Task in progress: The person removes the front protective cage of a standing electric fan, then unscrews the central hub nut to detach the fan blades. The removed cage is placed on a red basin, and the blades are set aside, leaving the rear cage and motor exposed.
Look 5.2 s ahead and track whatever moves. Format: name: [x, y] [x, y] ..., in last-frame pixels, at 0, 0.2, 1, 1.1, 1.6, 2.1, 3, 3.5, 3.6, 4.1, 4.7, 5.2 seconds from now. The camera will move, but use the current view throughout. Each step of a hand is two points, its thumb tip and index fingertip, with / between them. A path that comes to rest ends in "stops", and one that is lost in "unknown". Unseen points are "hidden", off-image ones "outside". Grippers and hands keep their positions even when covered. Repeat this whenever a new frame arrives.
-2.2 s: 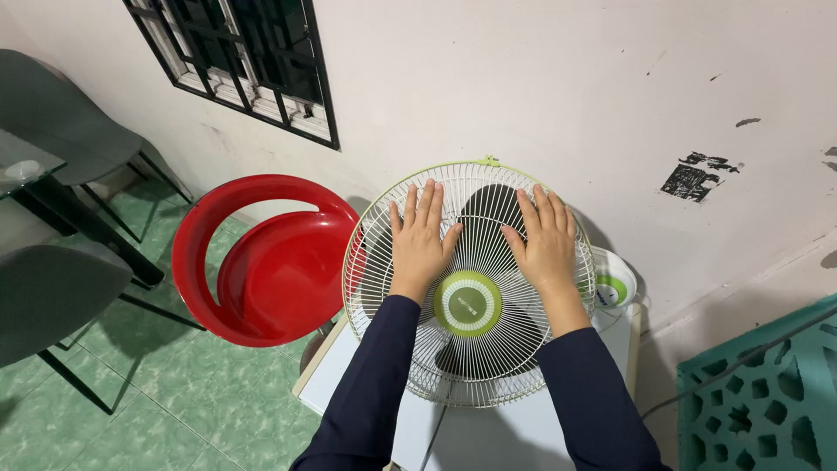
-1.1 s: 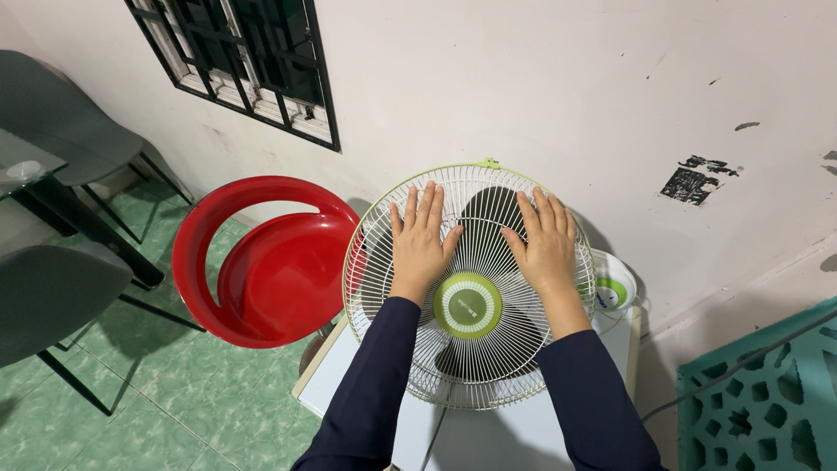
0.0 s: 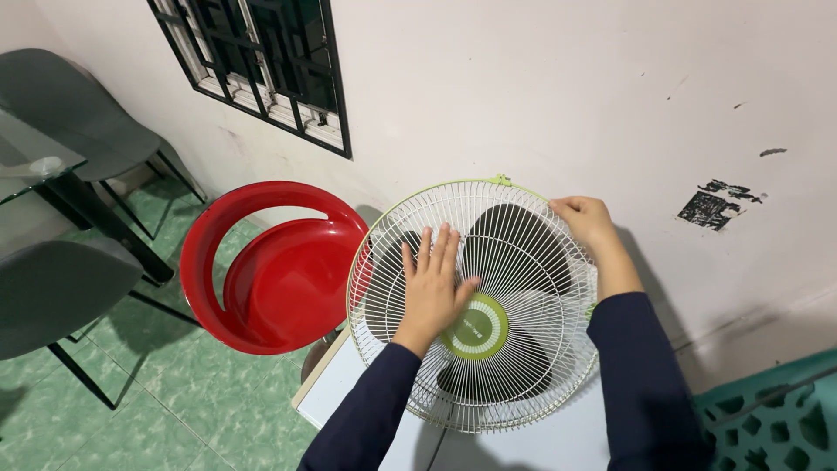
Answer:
thin green plastic rim ring: [475, 304] [475, 304] [470, 303] [471, 303] [472, 305] [455, 316] [464, 309] [443, 304] [431, 313] [454, 310] [456, 302] [461, 319]
left hand: [480, 277]/[453, 229] [494, 300]/[455, 238] [460, 211]/[437, 189] [459, 210]/[437, 189] [474, 218]/[438, 189] [475, 218]/[434, 197] [460, 218]/[433, 197] [434, 215]/[389, 184] [433, 217]/[381, 188] [434, 215]/[407, 187] [444, 219]/[433, 176] [446, 215]/[439, 175]
right hand: [551, 204]/[551, 206] [545, 200]/[545, 207] [541, 200]/[545, 202] [543, 198]/[544, 198] [542, 199]/[545, 202] [509, 208]/[522, 217] [535, 196]/[540, 201] [534, 204]/[535, 203] [534, 207]/[534, 203] [586, 209]/[579, 219] [599, 205]/[589, 220] [581, 215]/[574, 233]

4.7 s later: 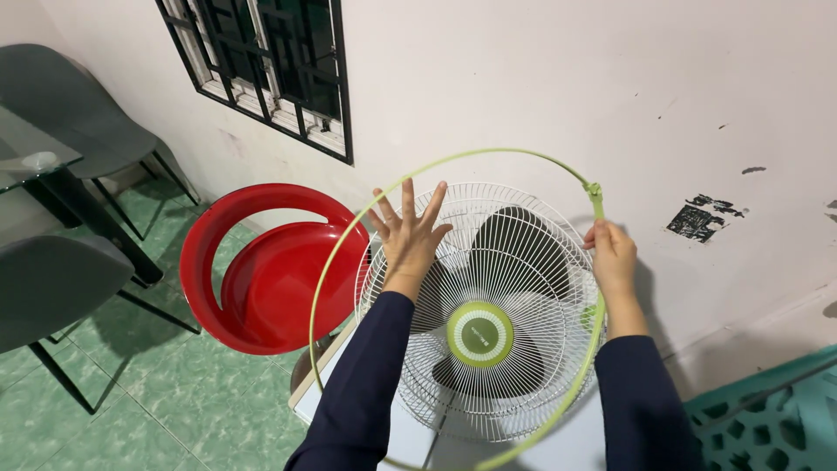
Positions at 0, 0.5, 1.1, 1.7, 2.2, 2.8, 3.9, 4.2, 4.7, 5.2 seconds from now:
white wire front fan cage with green center: [480, 328] [480, 328] [483, 331] [480, 338] [474, 355] [450, 304] [270, 235] [256, 223] [253, 194] [286, 241]
thin green plastic rim ring: [458, 311] [462, 328] [515, 304] [520, 327] [490, 342] [473, 266] [370, 219] [359, 215] [397, 197] [339, 235]
left hand: [450, 228]/[443, 186] [452, 225]/[448, 185] [446, 226]/[436, 173] [450, 230]/[452, 206] [401, 230]/[394, 236] [316, 177]/[330, 182] [237, 246]/[246, 246] [222, 249]/[235, 254] [240, 241]/[252, 246] [211, 268]/[223, 275]
right hand: [599, 221]/[589, 236] [581, 230]/[575, 248] [613, 303]/[598, 306] [621, 319]/[614, 331] [620, 318]/[611, 334] [638, 252]/[622, 278] [358, 225]/[370, 238] [327, 227]/[338, 238] [313, 213]/[327, 222] [272, 308]/[283, 311]

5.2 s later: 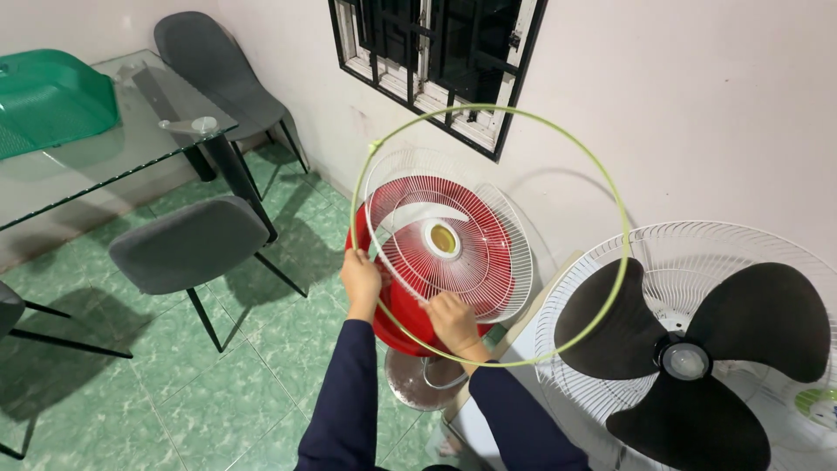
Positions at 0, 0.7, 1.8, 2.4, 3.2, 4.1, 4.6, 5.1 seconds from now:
white wire front fan cage with green center: [446, 237] [432, 256] [436, 258] [440, 262] [444, 269] [438, 259] [436, 261] [443, 266]
thin green plastic rim ring: [490, 235] [440, 226] [435, 254] [439, 262] [447, 269] [420, 254] [427, 260] [442, 267]
left hand: [360, 249]/[368, 258] [337, 257]/[342, 266] [397, 295]/[386, 276] [456, 312]/[462, 280] [384, 305]/[365, 275] [349, 277]/[330, 259] [379, 279]/[342, 255] [481, 293]/[477, 259]
right hand: [422, 304]/[433, 309] [397, 341]/[397, 334] [444, 354]/[440, 340] [447, 371]/[450, 341] [455, 351]/[450, 347] [470, 337]/[465, 339] [474, 335]/[470, 329] [479, 347]/[471, 322]

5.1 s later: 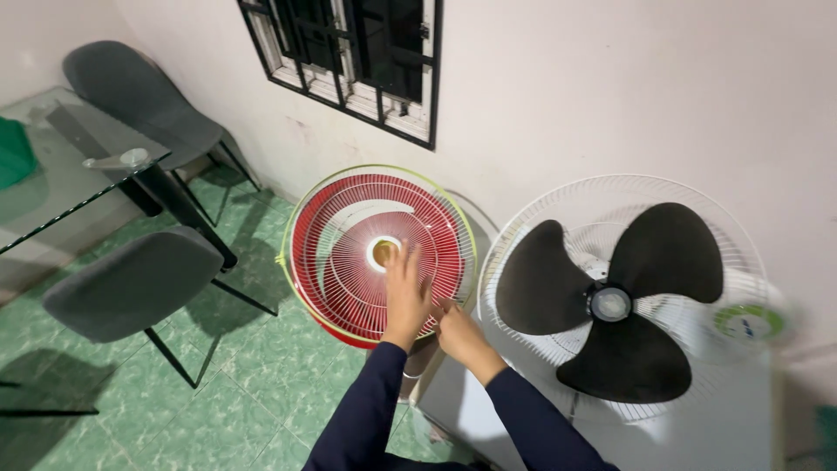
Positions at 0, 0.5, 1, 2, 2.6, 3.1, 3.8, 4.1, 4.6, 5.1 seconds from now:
black three-blade fan propeller: [608, 302] [608, 302] [593, 297] [590, 300] [589, 301] [585, 303] [576, 300] stops
round gray hub nut: [609, 304] [609, 304] [601, 300] [599, 303] [593, 303] [584, 304] stops
left hand: [428, 277]/[417, 245] [557, 322]/[570, 291] [588, 309]/[603, 289] [600, 319]/[589, 293] [600, 320]/[579, 296] [567, 364]/[542, 344] [546, 367]/[540, 365] [545, 368]/[538, 367] [538, 364]/[533, 361] [545, 369]/[539, 364]
right hand: [442, 329]/[431, 307] [591, 331]/[593, 311] [655, 343]/[647, 328] [652, 343]/[647, 333] [652, 341]/[647, 332] [627, 324]/[648, 327] [570, 314]/[588, 304] [575, 321]/[592, 308] [581, 320]/[594, 301] [571, 315]/[594, 306]

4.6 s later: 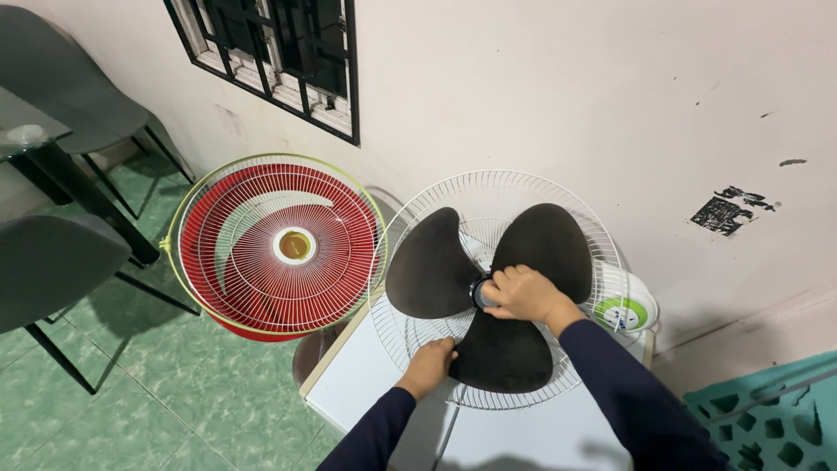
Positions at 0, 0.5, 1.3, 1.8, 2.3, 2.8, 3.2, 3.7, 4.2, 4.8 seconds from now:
round gray hub nut: [488, 293] [488, 295] [488, 293] [494, 297] [504, 296] [498, 295] [495, 286] [497, 292] [487, 293] [484, 290]
left hand: [455, 354]/[451, 351] [461, 359]/[457, 354] [468, 364]/[463, 359] [484, 341]/[469, 324] [510, 312]/[496, 293] [507, 309]/[484, 292] [511, 297]/[481, 293] [507, 304]/[483, 289] [460, 273]/[451, 267] [454, 288]/[439, 291]
right hand: [489, 309]/[499, 291] [481, 305]/[501, 297] [481, 305]/[495, 297] [525, 305]/[541, 305] [540, 330]/[547, 344] [539, 325]/[549, 339] [518, 339]/[520, 351] [529, 331]/[538, 341] [479, 308]/[505, 292] [477, 301]/[503, 296]

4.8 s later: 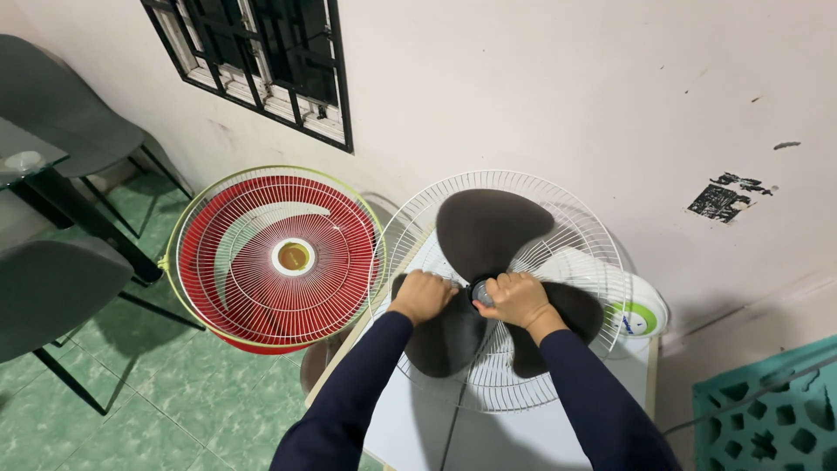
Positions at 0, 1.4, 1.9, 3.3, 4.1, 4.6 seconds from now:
left hand: [455, 291]/[439, 294] [449, 333]/[453, 328] stops
right hand: [477, 303]/[503, 296] [477, 300]/[499, 293] [491, 309]/[484, 286] [482, 310]/[502, 288] [486, 312]/[503, 288] [493, 308]/[490, 286]

